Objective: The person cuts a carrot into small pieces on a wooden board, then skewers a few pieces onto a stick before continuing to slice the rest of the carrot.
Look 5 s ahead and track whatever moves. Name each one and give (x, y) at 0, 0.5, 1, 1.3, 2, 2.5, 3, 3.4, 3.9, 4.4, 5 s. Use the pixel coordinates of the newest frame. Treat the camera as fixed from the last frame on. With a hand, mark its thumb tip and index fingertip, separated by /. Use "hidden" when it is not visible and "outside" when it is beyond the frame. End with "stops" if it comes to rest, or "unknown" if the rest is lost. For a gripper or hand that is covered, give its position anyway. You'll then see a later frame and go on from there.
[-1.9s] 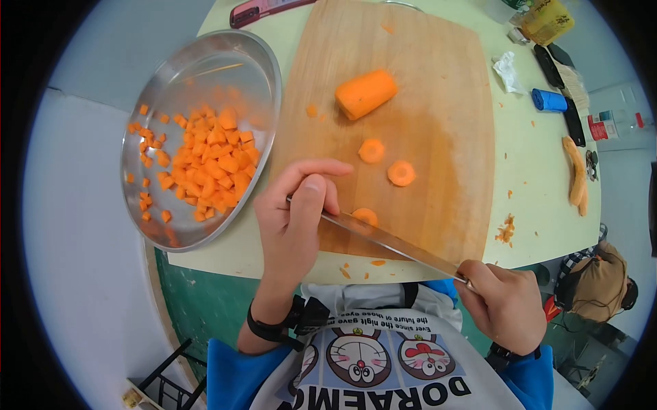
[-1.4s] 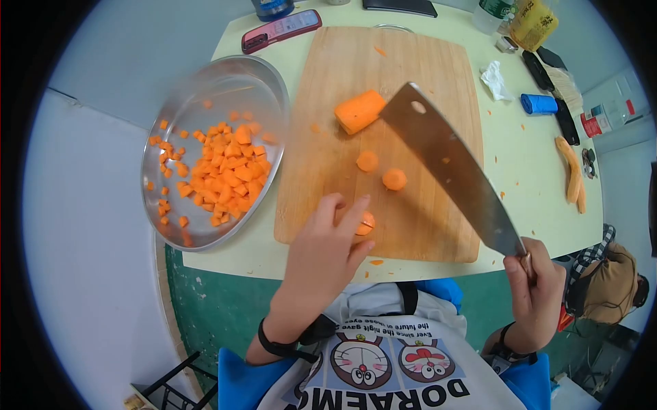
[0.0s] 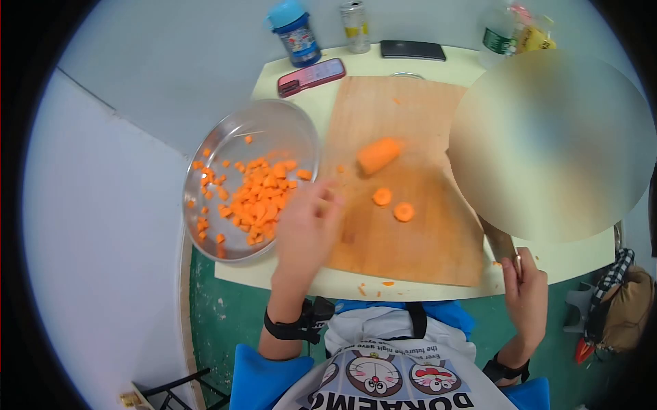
steel cleaver: (495, 236) (480, 205) (418, 237) (414, 238) (409, 233) (415, 239) (416, 237) (421, 221) (470, 195) (472, 194) (460, 198)
round carrot slice: (404, 212) (406, 239) (407, 239) (407, 239) (407, 239) (407, 239) (407, 239) (407, 239) (410, 248) (280, 181) hidden
round carrot slice: (382, 196) (382, 196) (382, 196) (382, 196) (382, 196) (382, 196) (382, 196) (382, 196) (382, 196) (382, 196) (378, 238)
left hand: (341, 207)/(331, 186) (408, 247)/(405, 225) (363, 185)/(378, 178) (363, 188)/(383, 194) (367, 189)/(383, 195) (357, 191)/(371, 202) (362, 191)/(379, 198) (348, 197)/(345, 180) (407, 252)/(409, 240) (286, 184)/(277, 176) (382, 242)/(376, 231)
right hand: (508, 261)/(515, 260) (507, 264)/(513, 265) (477, 274)/(486, 273) (475, 270)/(483, 269) (477, 267)/(486, 266) (473, 287)/(484, 269) (471, 285)/(481, 269) (490, 267)/(502, 265) (507, 246)/(514, 253) (508, 245)/(514, 257) (500, 254)/(509, 261)

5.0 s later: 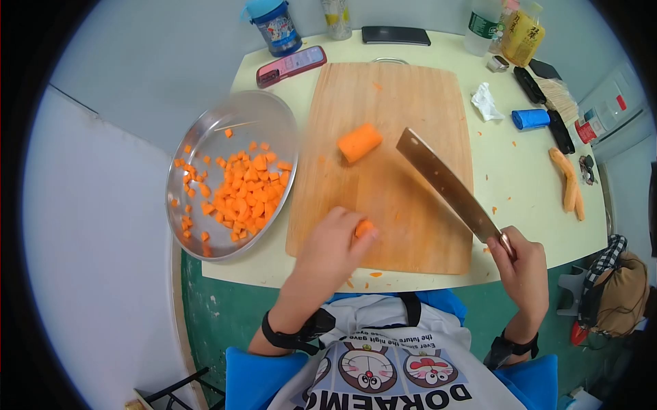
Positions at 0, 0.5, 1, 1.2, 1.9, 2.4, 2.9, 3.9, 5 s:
steel cleaver: (448, 184) (368, 235) (369, 232) (371, 233) (375, 231) (422, 183) (456, 182) (469, 181) (428, 183)
thick carrot chunk: (359, 142) (359, 142) (359, 142) (359, 142) (359, 142) (359, 142) (359, 142) (373, 160) (363, 232)
left hand: (367, 233)/(360, 222) (283, 182)/(305, 173) (320, 186)/(336, 189) (318, 190)/(335, 185) (317, 195)/(339, 180) (329, 209)/(322, 187) (357, 237)/(356, 219) (386, 179)/(376, 146) (372, 243)/(350, 219)
right hand: (491, 241)/(500, 249) (445, 268)/(460, 269) (444, 261)/(459, 260) (448, 262)/(460, 256) (447, 267)/(457, 256) (482, 249)/(493, 245) (499, 237)/(506, 243) (502, 238)/(509, 248) (476, 237)/(472, 219)

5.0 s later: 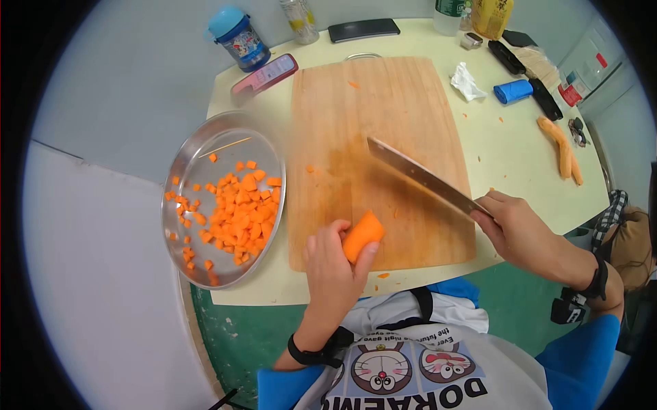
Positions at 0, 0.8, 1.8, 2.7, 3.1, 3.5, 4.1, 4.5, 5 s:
steel cleaver: (421, 176) (363, 227) (360, 226) (347, 208) (368, 180) (362, 237) (358, 237) (350, 231) (349, 220)
left hand: (374, 246)/(348, 226) (365, 236)/(357, 228) (367, 241)/(345, 227) (380, 242)/(351, 222) (368, 239)/(351, 229) (366, 242)/(350, 227) (365, 242)/(351, 227) (367, 248)/(350, 232) (369, 237)/(346, 225)
right hand: (478, 223)/(472, 206) (448, 288)/(439, 255) (447, 287)/(444, 268) (413, 262)/(414, 250) (436, 238)/(435, 231) (454, 292)/(445, 263) (446, 284)/(448, 270) (443, 278)/(430, 260) (433, 276)/(418, 255)

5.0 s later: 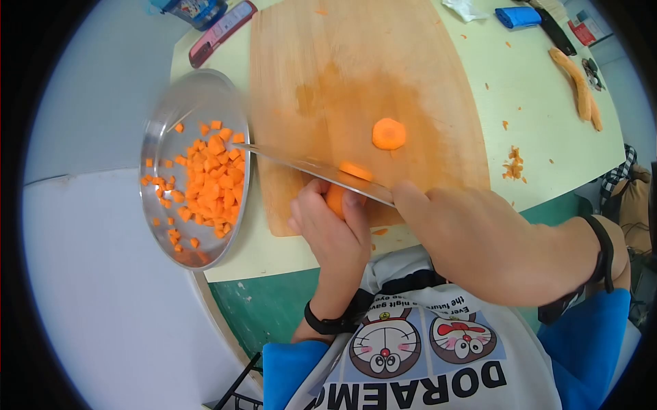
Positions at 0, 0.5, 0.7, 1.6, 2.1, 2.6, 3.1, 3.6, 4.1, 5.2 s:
steel cleaver: (323, 172) (356, 161) (380, 128) (355, 184) (354, 192) (357, 190) (335, 179) (321, 167) (383, 146) (341, 197)
thick carrot chunk: (342, 196) (346, 190) (348, 191) (342, 181) (346, 174) (346, 175) (348, 172) (343, 185) (343, 187) (344, 180)
left hand: (357, 189)/(328, 177) (348, 190)/(326, 183) (347, 190)/(326, 183) (347, 181)/(318, 178) (343, 185)/(316, 174) (348, 186)/(323, 180) (349, 190)/(329, 174) (349, 183)/(329, 174) (341, 195)/(319, 183) (347, 203)/(320, 192)
right hand: (439, 239)/(419, 213) (445, 208)/(444, 192) (476, 202)/(483, 191) (479, 253)/(467, 225) (479, 256)/(462, 224) (478, 251)/(472, 232) (456, 235)/(447, 215) (430, 229)/(417, 207) (468, 211)/(479, 202) (461, 260)/(454, 240)

